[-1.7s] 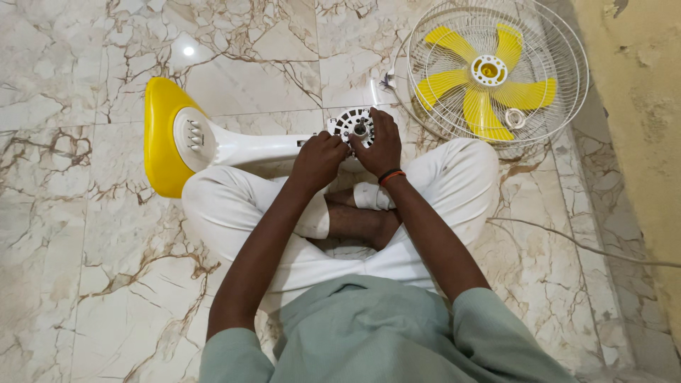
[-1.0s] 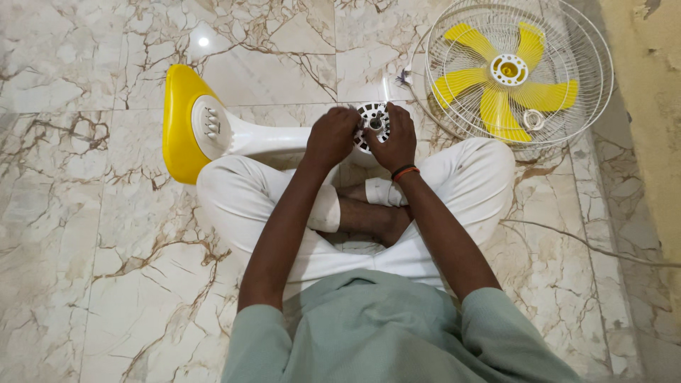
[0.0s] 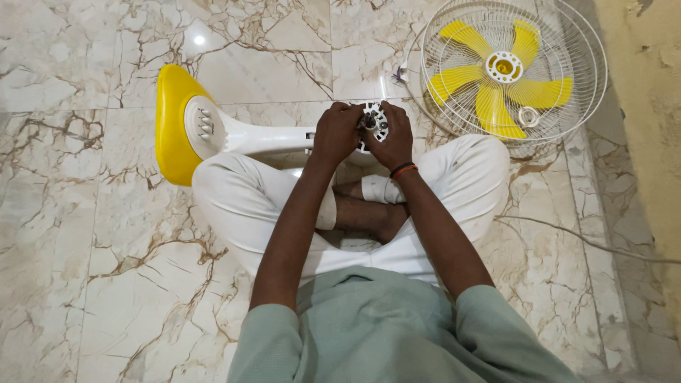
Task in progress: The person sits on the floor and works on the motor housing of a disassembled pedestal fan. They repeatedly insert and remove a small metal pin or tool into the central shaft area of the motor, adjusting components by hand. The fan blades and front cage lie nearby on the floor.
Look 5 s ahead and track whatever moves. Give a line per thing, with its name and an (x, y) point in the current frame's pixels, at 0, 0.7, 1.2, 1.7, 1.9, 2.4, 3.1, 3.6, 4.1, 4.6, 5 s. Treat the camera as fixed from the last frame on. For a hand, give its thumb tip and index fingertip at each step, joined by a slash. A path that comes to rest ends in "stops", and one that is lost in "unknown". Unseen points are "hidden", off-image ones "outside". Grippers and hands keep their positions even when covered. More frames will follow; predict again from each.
small dark cleaning rag: (364, 121) (351, 113) (360, 143) (361, 136) (356, 132) (354, 134) (370, 146) (356, 136) (369, 142) (362, 120) (344, 116)
left hand: (357, 126)/(363, 111) (346, 119)/(348, 108) (350, 146)/(358, 132) (355, 143)/(360, 131) (349, 139)/(353, 124) (351, 140)/(354, 125) (364, 149)/(368, 145) (360, 141)/(364, 135) (368, 149)/(370, 140) (358, 125)/(361, 112) (341, 122)/(344, 113)
right hand: (366, 132)/(383, 106) (365, 132)/(383, 105) (366, 132)/(383, 102) (369, 132)/(385, 103) (367, 133)/(384, 104) (377, 133)/(385, 105) (386, 126)/(385, 104) stops

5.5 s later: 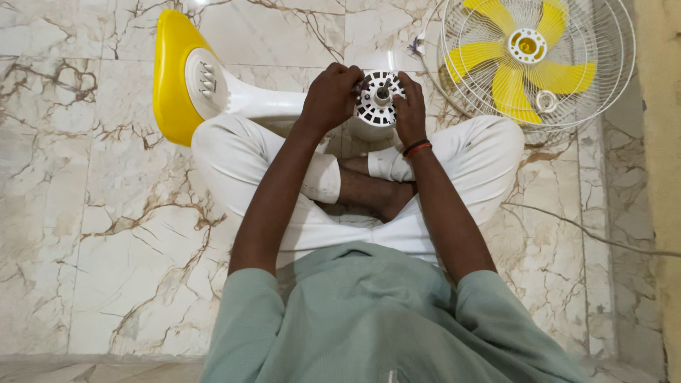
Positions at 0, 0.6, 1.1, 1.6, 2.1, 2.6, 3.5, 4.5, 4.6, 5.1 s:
white fan body with yellow base and motor housing: (271, 104) (272, 104) (269, 106) (255, 123) (253, 123) (252, 120) (256, 109) (258, 101) stops
small dark cleaning rag: (361, 86) (364, 112) (364, 113) (350, 115) (361, 107) (355, 108) (350, 111) (352, 108) stops
left hand: (357, 95)/(362, 82) (358, 118)/(360, 109) (358, 122)/(360, 111) (346, 123)/(347, 108) (348, 113)/(353, 106) (349, 115)/(354, 99) (343, 123)/(347, 113) (345, 116)/(348, 105) stops
right hand: (397, 101)/(399, 77) (393, 100)/(399, 73) (394, 99)/(398, 74) (377, 118)/(379, 93) (376, 119)/(382, 91) (375, 120)/(382, 92) (375, 127)/(382, 95) (374, 116)/(378, 91) (376, 111)/(378, 86) (376, 107)/(376, 86)

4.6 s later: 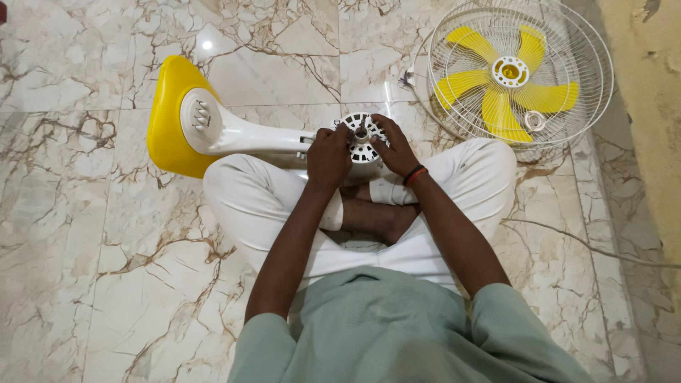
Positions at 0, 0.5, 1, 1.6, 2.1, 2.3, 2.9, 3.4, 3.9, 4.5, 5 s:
small dark cleaning rag: (350, 136) (351, 138) (352, 147) (344, 130) (347, 130) (345, 124) (338, 143) (342, 136) (344, 118) (342, 139) (344, 143)
left hand: (344, 147)/(348, 134) (345, 145)/(346, 137) (348, 154)/(349, 147) (341, 135)/(340, 127) (338, 132)/(344, 118) (339, 129)/(342, 117) (335, 144)/(336, 138) (340, 141)/(338, 138) (342, 124)/(342, 119) (338, 144)/(340, 137) (339, 150)/(337, 147)

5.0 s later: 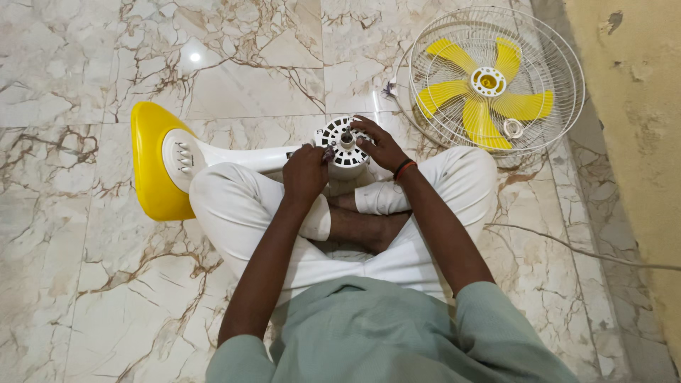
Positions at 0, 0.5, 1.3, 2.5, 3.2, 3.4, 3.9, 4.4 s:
small dark cleaning rag: (328, 154) (326, 125) (332, 108) (325, 128) (350, 130) (341, 128) (364, 116) (366, 131)
left hand: (323, 161)/(321, 158) (322, 130)/(319, 129) (330, 114)/(331, 103) (341, 175)/(321, 131) (341, 176)/(319, 128) (342, 178)/(322, 133) (341, 176)/(322, 132) (343, 175)/(321, 140)
right hand: (356, 142)/(351, 126) (357, 141)/(353, 125) (366, 102)/(367, 85) (324, 130)/(322, 124) (357, 132)/(351, 129) (344, 127)/(342, 123) (367, 117)/(369, 111) (373, 133)/(369, 127)

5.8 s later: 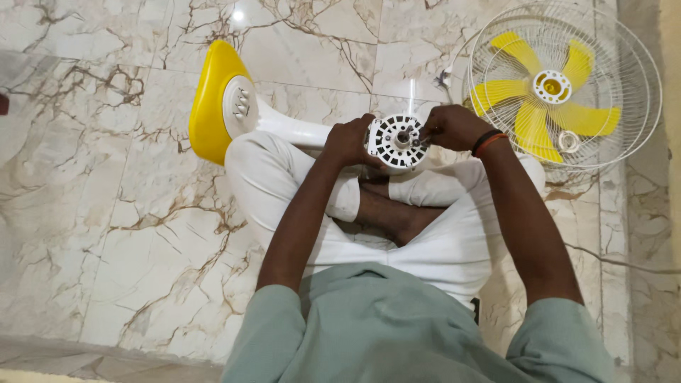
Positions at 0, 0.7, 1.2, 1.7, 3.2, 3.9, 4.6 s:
small dark cleaning rag: (416, 137) (410, 134) (415, 131) (422, 140) (426, 99) (415, 127) (422, 125)
right hand: (427, 142)/(424, 138) (420, 131)/(416, 124) (421, 130)/(417, 127) (428, 152)/(422, 145) (435, 111)/(426, 97) (425, 142)/(416, 133) (438, 131)/(425, 125)

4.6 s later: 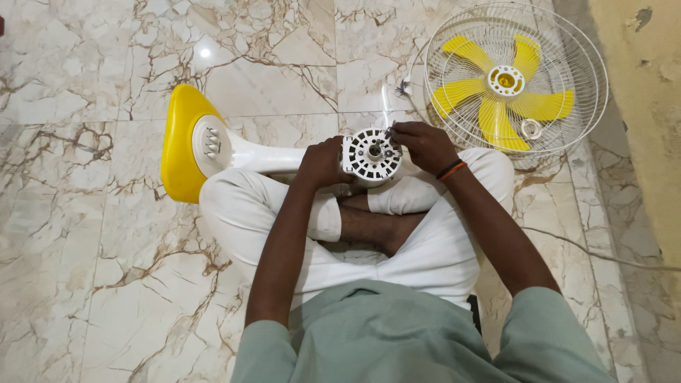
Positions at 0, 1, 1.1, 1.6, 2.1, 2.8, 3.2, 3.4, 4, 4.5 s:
white fan body with yellow base and motor housing: (269, 159) (270, 156) (268, 162) (264, 167) (262, 176) (261, 179) (262, 176) stops
small dark cleaning rag: (387, 137) (385, 142) (384, 150) (381, 143) (379, 141) (372, 143) (376, 140) (373, 142) (373, 147) (369, 141)
left hand: (352, 181)/(344, 146) (339, 177)/(341, 147) (338, 173)/(338, 141) (328, 179)/(324, 160) (329, 188)/(321, 171) (348, 122)/(346, 113) (369, 145)/(365, 135) (370, 148)/(366, 137) (366, 142)/(366, 137) (362, 144)/(361, 133)
right hand: (404, 140)/(391, 136) (399, 152)/(390, 148) (399, 152)/(388, 147) (392, 155)/(384, 146) (386, 155)/(381, 147) (390, 150)/(378, 141) (387, 156)/(376, 143) (382, 155)/(375, 141) (377, 156)/(381, 127) (375, 160)/(367, 136)

